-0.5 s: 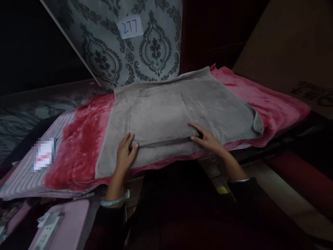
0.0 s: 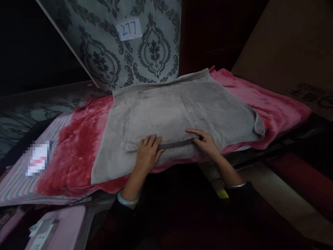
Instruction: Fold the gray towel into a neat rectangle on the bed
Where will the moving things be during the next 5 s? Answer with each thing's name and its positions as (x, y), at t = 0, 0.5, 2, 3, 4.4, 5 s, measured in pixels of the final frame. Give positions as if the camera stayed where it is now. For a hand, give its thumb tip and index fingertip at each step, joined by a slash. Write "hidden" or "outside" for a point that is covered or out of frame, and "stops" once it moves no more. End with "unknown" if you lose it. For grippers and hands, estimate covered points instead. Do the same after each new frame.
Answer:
left hand: (161, 147)/(161, 137) (152, 147)/(160, 140) (129, 147)/(132, 142) (129, 143)/(129, 137) (159, 140)/(162, 133) (152, 134)/(149, 124)
right hand: (194, 139)/(186, 132) (194, 139)/(186, 133) (178, 146)/(173, 135) (190, 133)/(186, 127) (166, 128)/(160, 122) (160, 122)/(158, 114)

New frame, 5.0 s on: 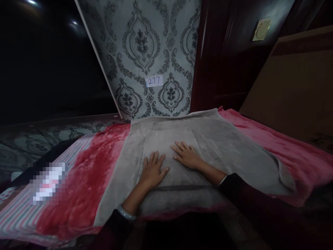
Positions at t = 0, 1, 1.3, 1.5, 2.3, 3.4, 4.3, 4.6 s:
left hand: (166, 168)/(163, 156) (152, 138)/(149, 133) (151, 135)/(151, 136) (150, 136)/(150, 138) (164, 142)/(162, 135) (155, 171)/(155, 159) (171, 190)/(177, 177) (165, 158)/(171, 151)
right hand: (175, 155)/(172, 146) (180, 136)/(179, 132) (191, 131)/(189, 133) (190, 134)/(189, 136) (173, 143)/(171, 136) (199, 182)/(191, 171) (165, 147)/(161, 141) (168, 183)/(157, 169)

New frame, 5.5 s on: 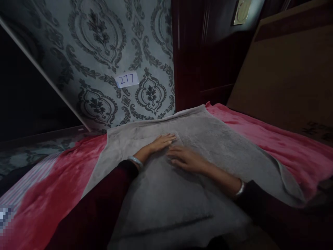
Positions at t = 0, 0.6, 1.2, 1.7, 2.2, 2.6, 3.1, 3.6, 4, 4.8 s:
left hand: (171, 143)/(176, 139) (174, 143)/(178, 139) (146, 147)/(150, 142) (147, 148)/(151, 142) (136, 152)/(141, 146) (136, 152)/(141, 146) (154, 148)/(159, 143) (154, 148)/(159, 143) (173, 142)/(177, 138) (169, 143)/(169, 136)
right hand: (170, 164)/(163, 157) outside/(164, 216) (144, 179)/(137, 167) outside/(119, 249) (127, 206)/(118, 190) outside (148, 184)/(140, 172) outside/(135, 239) (168, 171)/(160, 161) (193, 226)/(177, 197)

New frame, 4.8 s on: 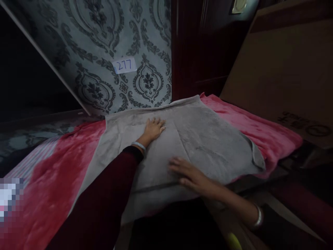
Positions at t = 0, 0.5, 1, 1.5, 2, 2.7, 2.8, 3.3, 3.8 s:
small folded gray towel: (158, 151) (158, 151) (158, 151) (158, 151) (158, 151) (158, 151) (158, 151) (153, 155) (152, 157)
left hand: (163, 127)/(164, 121) (127, 173)/(127, 161) (121, 175)/(119, 163) (120, 176)/(117, 166) (120, 177)/(115, 164) (117, 178)/(116, 168) (118, 178)/(116, 168) (117, 180)/(112, 169) (113, 205)/(109, 201)
right hand: (179, 182)/(168, 166) (188, 160)/(187, 147) (185, 163)/(182, 151) (189, 155)/(186, 155) (188, 157)/(189, 156) (189, 159)/(189, 157) (190, 160)/(189, 157) (186, 172)/(184, 169) (164, 171)/(168, 169)

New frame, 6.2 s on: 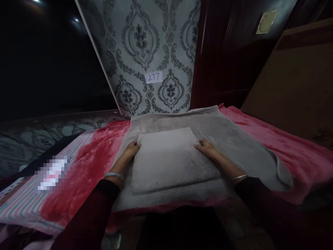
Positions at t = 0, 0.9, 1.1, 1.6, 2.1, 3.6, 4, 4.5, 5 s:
left hand: (143, 145)/(141, 144) (160, 144)/(156, 138) (160, 143)/(156, 137) (156, 160)/(154, 149) (156, 159)/(154, 148) (165, 144)/(163, 135) (159, 141)/(154, 137) (142, 139)/(137, 136) (141, 142)/(139, 146)

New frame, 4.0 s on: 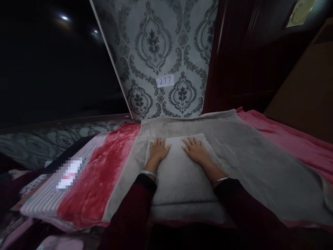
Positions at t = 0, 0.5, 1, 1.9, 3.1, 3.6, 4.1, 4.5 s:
small folded gray towel: (181, 168) (180, 167) (176, 168) (178, 168) (179, 168) (181, 170) (190, 173) (191, 165)
left hand: (169, 145)/(165, 140) (152, 142)/(148, 138) (152, 145)/(149, 149) (154, 144)/(151, 148) (154, 147)/(153, 147) (155, 147)/(150, 144) (151, 144)/(149, 139) (165, 176)/(157, 167)
right hand: (184, 147)/(183, 140) (183, 146)/(183, 140) (183, 145)/(183, 139) (203, 136)/(205, 138) (212, 154)/(212, 148) (211, 156)/(212, 151) unknown

